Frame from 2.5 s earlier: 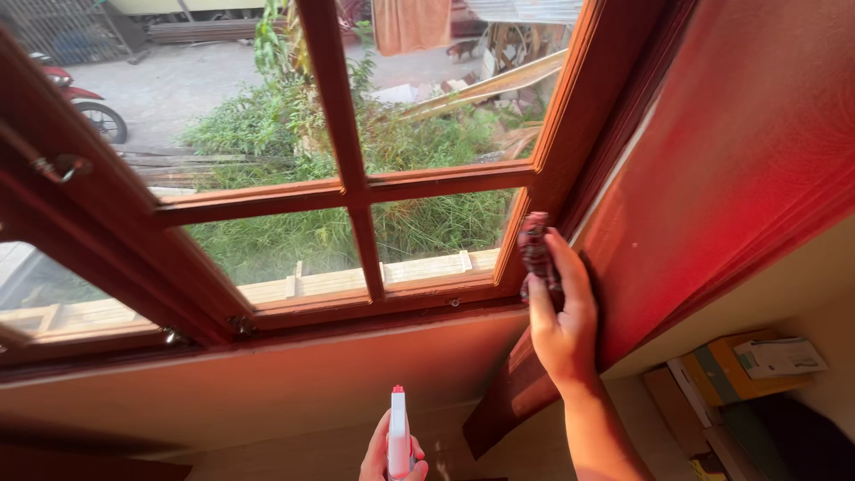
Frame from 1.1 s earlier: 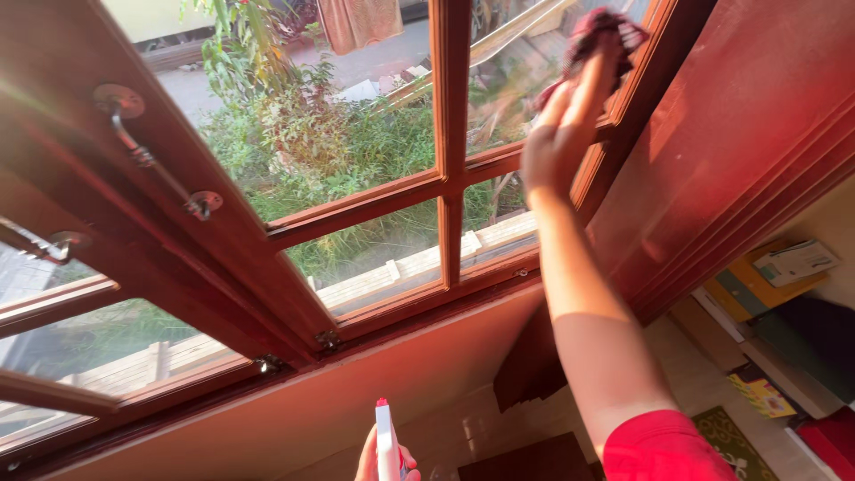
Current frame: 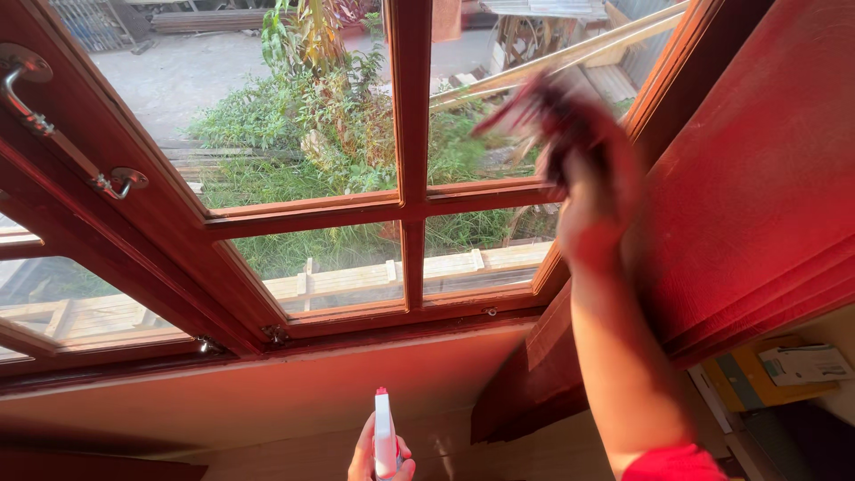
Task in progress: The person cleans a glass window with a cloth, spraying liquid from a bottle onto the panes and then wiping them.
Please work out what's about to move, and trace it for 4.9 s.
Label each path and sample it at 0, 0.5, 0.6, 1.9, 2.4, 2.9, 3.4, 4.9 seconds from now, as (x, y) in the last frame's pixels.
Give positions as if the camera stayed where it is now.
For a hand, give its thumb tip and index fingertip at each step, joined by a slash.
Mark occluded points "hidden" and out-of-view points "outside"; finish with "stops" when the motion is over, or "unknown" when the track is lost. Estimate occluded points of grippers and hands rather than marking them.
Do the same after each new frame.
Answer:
red plaid cloth: (550, 118) (468, 145) (462, 202) (457, 160) (537, 135) (547, 154) (439, 165) (555, 155)
spray bottle with white and red trigger head: (385, 440) (385, 437) (381, 435) (360, 417) (350, 413) (344, 418) (348, 421) (431, 461)
left hand: (407, 459)/(380, 412) (409, 456)/(380, 406) (408, 452)/(378, 404) (381, 439)/(361, 386) (369, 436)/(351, 384) (362, 437)/(349, 382) (367, 438)/(353, 380) (454, 472)/(422, 413)
right hand: (577, 152)/(576, 106) (488, 166)/(459, 146) (492, 209)/(458, 193) (457, 190)/(444, 151) (531, 153)/(556, 109) (547, 179)/(574, 141) (450, 186)/(454, 157) (555, 175)/(566, 149)

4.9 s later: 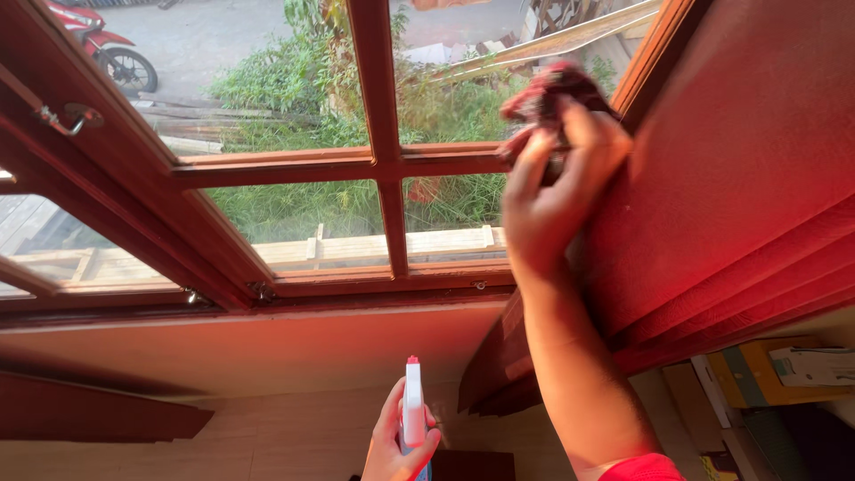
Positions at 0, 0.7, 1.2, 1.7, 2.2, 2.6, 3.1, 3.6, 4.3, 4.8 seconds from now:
red plaid cloth: (550, 110) (560, 91) (575, 123) (455, 210) (436, 142) (562, 236) (584, 278) (588, 290) (594, 288) (596, 289)
spray bottle with white and red trigger head: (414, 421) (393, 386) (372, 374) (363, 359) (386, 361) (421, 353) (450, 293) (446, 260) (478, 268) (481, 265)
left hand: (436, 433)/(411, 375) (411, 401)/(392, 347) (387, 393)/(379, 336) (377, 380)/(373, 322) (405, 379)/(394, 323) (443, 365)/(421, 305) (472, 303)/(444, 251) (471, 261)/(429, 217) (504, 279)/(472, 226) (506, 273)/(472, 223)
right hand: (550, 132)/(563, 102) (561, 103)/(584, 82) (562, 144)/(590, 129) (464, 219)/(486, 206) (427, 162)/(419, 131) (566, 247)/(576, 228) (588, 290)/(598, 274) (592, 300)/(600, 283) (600, 299)/(607, 282) (602, 298)/(608, 283)

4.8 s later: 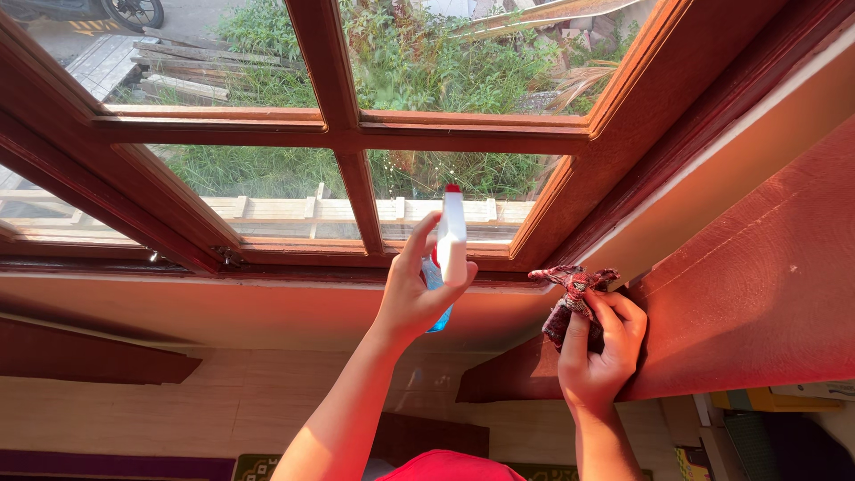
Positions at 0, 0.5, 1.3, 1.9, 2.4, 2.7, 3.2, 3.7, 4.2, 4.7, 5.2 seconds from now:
red plaid cloth: (572, 297) (572, 297) (570, 292) (506, 188) (517, 185) (437, 181) (502, 185) (497, 190) (496, 216) (455, 185) (466, 190)
spray bottle with white and red trigger head: (446, 259) (464, 254) (463, 273) (385, 342) (318, 362) (304, 370) (282, 374) (279, 375) (288, 377) (294, 380) (309, 383)
left hand: (472, 271)/(442, 211) (491, 272)/(467, 208) (486, 288)/(471, 224) (410, 357)/(390, 292) (337, 377)/(328, 316) (322, 386)/(320, 322) (296, 391)/(303, 330) (296, 394)/(302, 331) (305, 397)/(310, 334) (312, 396)/(315, 334) (330, 402)/(330, 337)
right hand: (577, 307)/(586, 291) (579, 310)/(588, 293) (574, 302)/(587, 286) (500, 192)/(519, 177) (479, 195)/(521, 173) (399, 201)/(411, 170) (466, 191)/(509, 174) (467, 198)/(510, 182) (470, 222)/(513, 208) (426, 195)/(431, 167) (430, 210)/(438, 186)

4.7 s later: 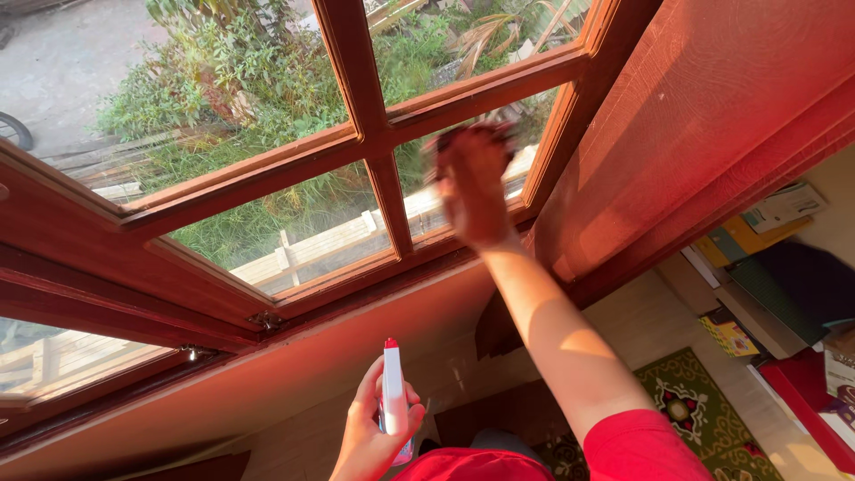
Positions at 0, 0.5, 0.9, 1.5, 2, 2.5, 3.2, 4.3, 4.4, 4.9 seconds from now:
red plaid cloth: (470, 154) (481, 154) (494, 158) (526, 189) (543, 221) (518, 231) (457, 202) (424, 175) (427, 174) (458, 161)
spray bottle with white and red trigger head: (395, 404) (414, 398) (448, 370) (482, 278) (475, 252) (470, 252) (432, 316) (428, 338) stops
left hand: (420, 409)/(392, 353) (441, 404)/(409, 348) (475, 374)/(444, 325) (511, 278)/(456, 230) (501, 242)/(448, 208) (498, 244)/(444, 203) (458, 310)/(410, 270) (455, 340)/(408, 291) stops
right hand: (445, 175)/(443, 146) (455, 187)/(454, 161) (479, 190)/(491, 145) (524, 200)/(543, 163) (546, 232)/(566, 193) (520, 243)/(532, 206) (452, 213)/(463, 189) (423, 157)/(450, 145) (423, 158)/(450, 145) (458, 150)/(478, 138)

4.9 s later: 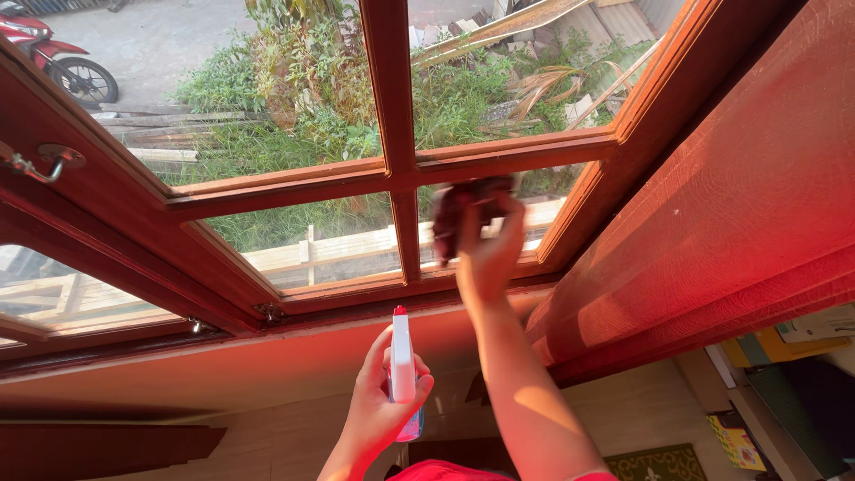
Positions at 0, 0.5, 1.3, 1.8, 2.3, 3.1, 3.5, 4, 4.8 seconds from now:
red plaid cloth: (469, 211) (542, 198) (531, 225) (523, 211) (509, 222) (451, 223) (490, 212) (511, 231) (547, 310)
spray bottle with white and red trigger head: (403, 373) (404, 375) (399, 381) (382, 389) (364, 396) (372, 402) (378, 411) (407, 408) (477, 352)
left hand: (429, 383)/(400, 323) (429, 385)/(402, 326) (422, 393)/(402, 332) (403, 403)/(390, 342) (383, 411)/(377, 350) (390, 420)/(384, 357) (396, 428)/(391, 366) (428, 417)/(408, 362) (500, 351)/(464, 307)
right hand: (471, 201)/(493, 194) (534, 191)/(558, 183) (533, 219)/(559, 200) (498, 218)/(533, 195) (485, 232)/(515, 205) (440, 243)/(460, 218) (472, 230)/(499, 208) (496, 244)/(520, 226) (554, 324)/(566, 301)

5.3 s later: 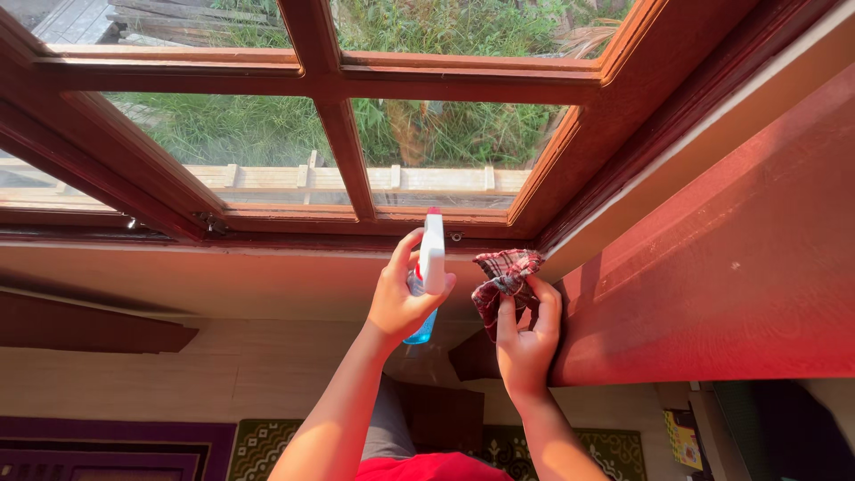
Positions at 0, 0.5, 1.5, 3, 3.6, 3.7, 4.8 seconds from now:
red plaid cloth: (505, 282) (485, 262) (438, 180) (420, 191) (420, 187) (421, 188) (415, 175)
spray bottle with white and red trigger head: (427, 275) (426, 273) (418, 231) (531, 307) (528, 309) (528, 309) (523, 318)
left hand: (452, 281)/(427, 231) (452, 277)/(424, 227) (444, 235)/(433, 213) (470, 238)/(444, 193) (436, 197)/(431, 168) (434, 204)/(427, 179) (444, 196)/(404, 157)
right hand: (506, 298)/(524, 277) (485, 276)/(504, 255) (455, 201)/(466, 181) (511, 322)/(529, 282) (505, 324)/(528, 275) (507, 324)/(529, 275) (497, 327)/(525, 288)

